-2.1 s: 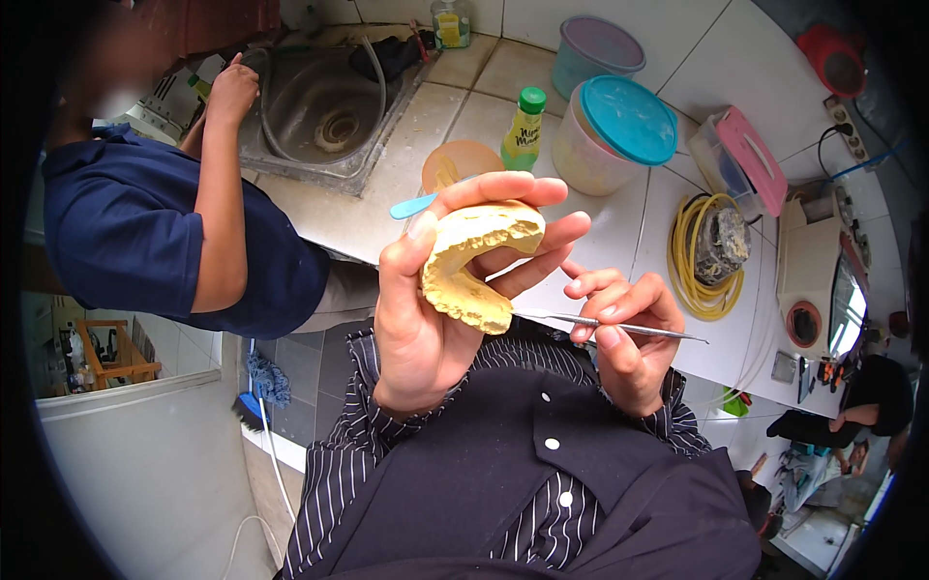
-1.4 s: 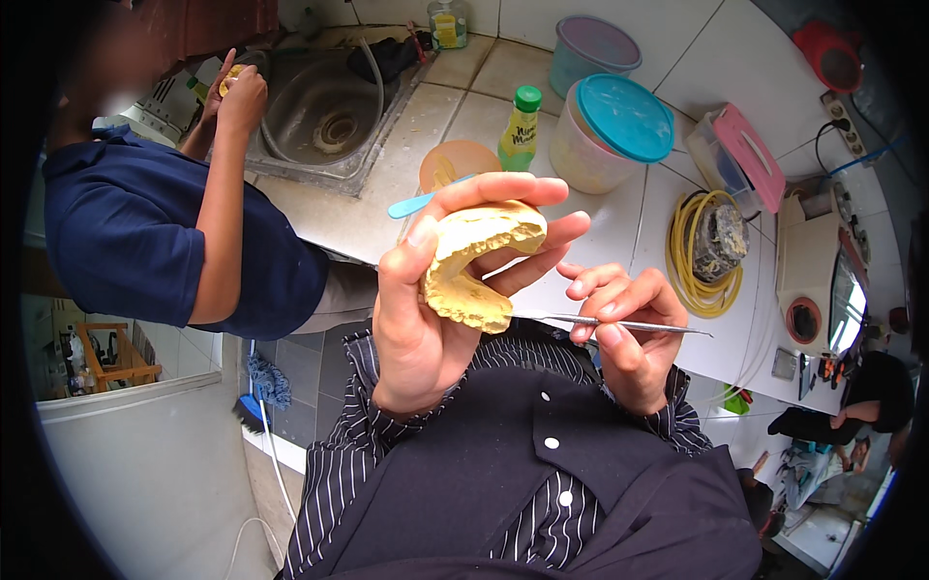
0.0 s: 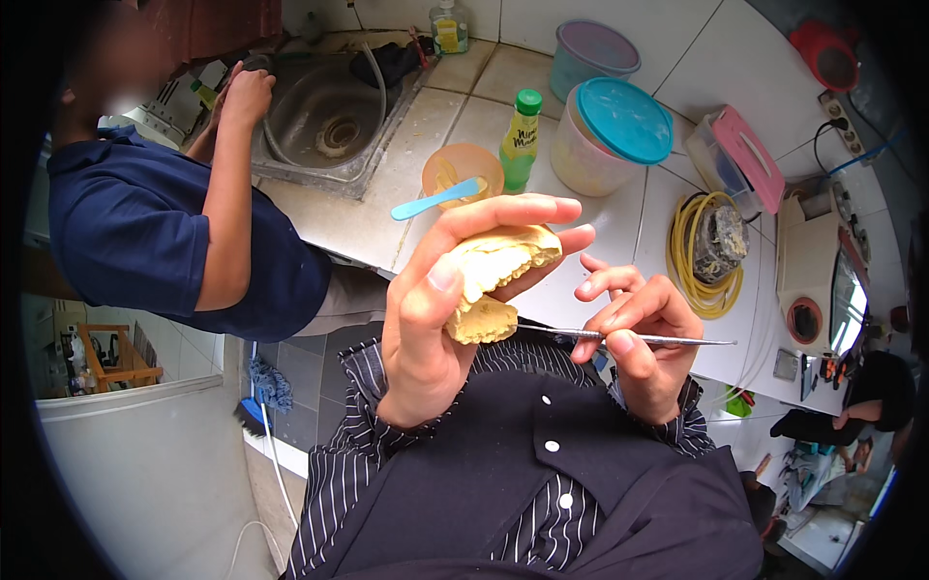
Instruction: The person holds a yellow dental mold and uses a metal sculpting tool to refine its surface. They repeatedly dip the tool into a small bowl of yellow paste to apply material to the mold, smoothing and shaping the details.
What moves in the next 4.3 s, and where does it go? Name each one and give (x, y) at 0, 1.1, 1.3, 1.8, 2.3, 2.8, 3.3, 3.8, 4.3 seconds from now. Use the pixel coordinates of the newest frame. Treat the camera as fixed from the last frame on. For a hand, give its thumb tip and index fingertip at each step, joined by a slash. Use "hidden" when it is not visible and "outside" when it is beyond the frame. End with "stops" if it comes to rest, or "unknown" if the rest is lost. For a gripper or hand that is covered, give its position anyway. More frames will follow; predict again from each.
right hand: (607, 334)/(612, 324) (504, 190)/(506, 183) (493, 188)/(498, 182) (502, 176)/(502, 183) (652, 208)/(630, 182) (706, 281)/(689, 261) (722, 322)/(716, 302) (728, 337)/(725, 317) (710, 334)/(711, 314)

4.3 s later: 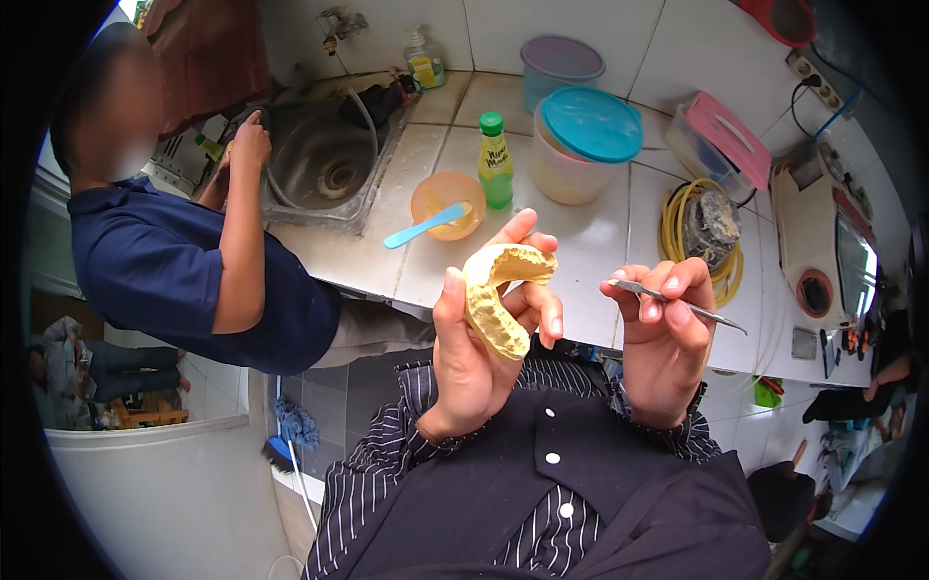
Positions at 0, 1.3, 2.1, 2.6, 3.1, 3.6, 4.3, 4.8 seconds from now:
left hand: (441, 265)/(526, 221) (457, 276)/(557, 246) (461, 257)/(567, 237) (465, 252)/(569, 234) (468, 253)/(571, 234) (464, 248)/(568, 229) stops
right hand: (672, 307)/(668, 286) (593, 364)/(630, 348) (573, 363)/(603, 343) (592, 343)/(612, 331) (590, 340)/(607, 328) (585, 338)/(601, 326) (569, 340)/(594, 322) (568, 340)/(595, 322)

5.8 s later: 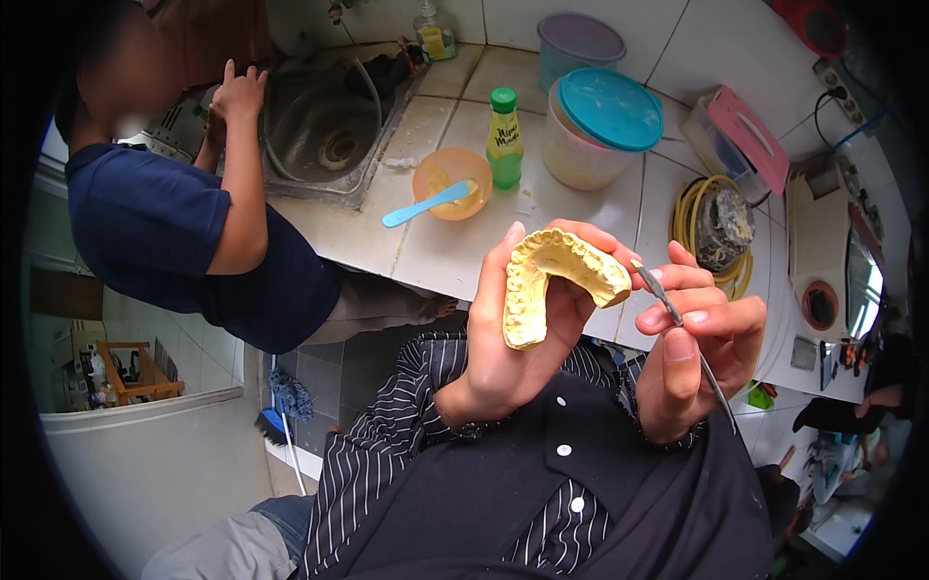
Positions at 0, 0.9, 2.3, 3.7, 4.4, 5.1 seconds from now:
left hand: (506, 223)/(605, 242) (475, 231)/(579, 224) (440, 250)/(548, 222) (437, 254)/(558, 238) (431, 252)/(556, 240) (446, 243)/(569, 232)
right hand: (670, 339)/(695, 318) (596, 341)/(575, 338) (571, 367)/(562, 350) unknown

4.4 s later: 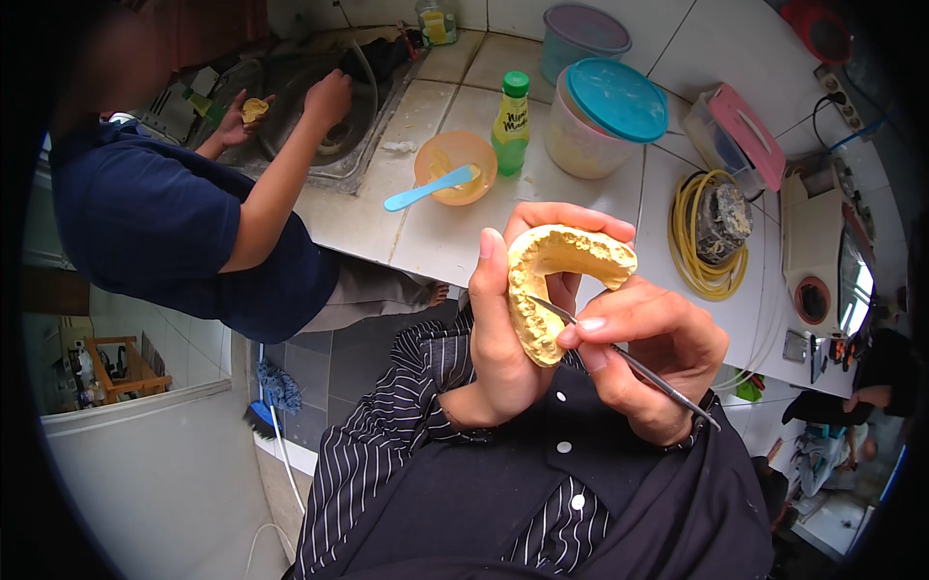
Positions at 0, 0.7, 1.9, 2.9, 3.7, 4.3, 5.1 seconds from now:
left hand: (463, 232)/(590, 223) (479, 222)/(601, 216) (492, 217)/(607, 214) (493, 222)/(600, 217) (479, 229)/(591, 221) (470, 238)/(573, 217) (497, 258)/(567, 213)
right hand: (586, 355)/(587, 328) (598, 339)/(598, 312) (628, 320)/(636, 291) (628, 323)/(611, 306) (606, 344)/(589, 323) (603, 330)/(589, 316) (569, 304)/(608, 293)

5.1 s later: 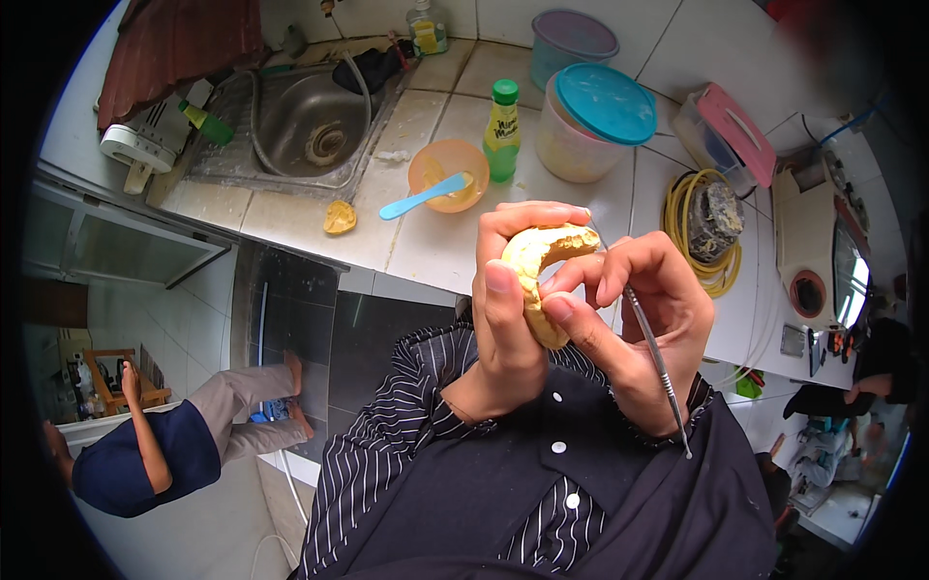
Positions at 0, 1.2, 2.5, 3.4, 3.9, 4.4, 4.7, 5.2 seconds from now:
left hand: (489, 260)/(557, 215) (501, 219)/(597, 225) unknown
right hand: (560, 303)/(598, 291) (804, 351)/(697, 258) (597, 311)/(581, 297) (624, 276)/(642, 253) (622, 267)/(632, 252) (623, 235)/(611, 229) (581, 201)/(564, 183) (487, 179)/(497, 178)

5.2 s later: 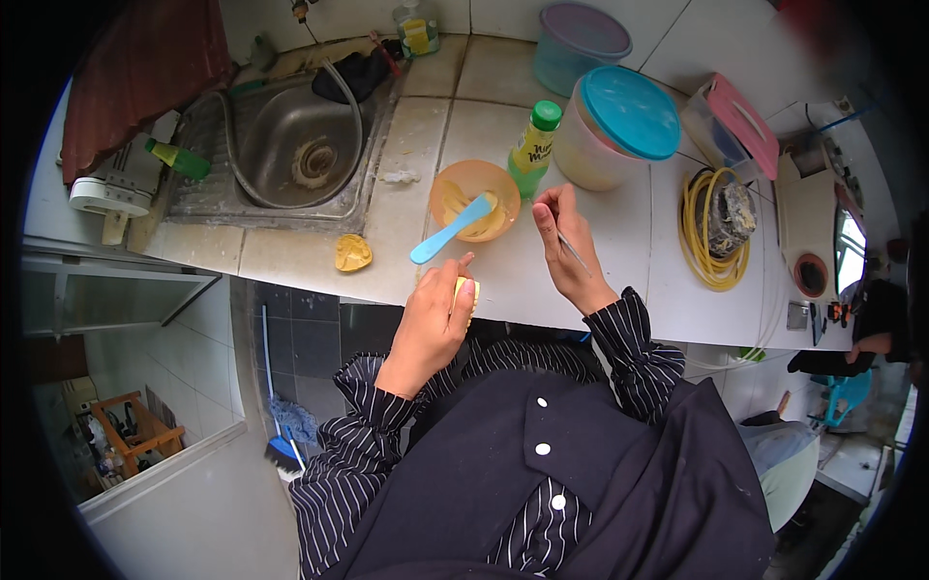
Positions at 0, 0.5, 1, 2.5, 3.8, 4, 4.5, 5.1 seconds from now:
left hand: (474, 283)/(466, 281) (494, 279)/(479, 256) (486, 276)/(476, 264) (370, 230)/(425, 211) (474, 242)/(581, 216) (479, 241)/(587, 217) (490, 228)/(596, 208) (499, 215)/(600, 201)
right hand: (528, 210)/(533, 204) (504, 233)/(503, 210) (505, 213)/(508, 199) (564, 191)/(545, 190) (596, 339)/(612, 320) (599, 342)/(617, 325) (603, 336)/(626, 319) (620, 323)/(636, 303)

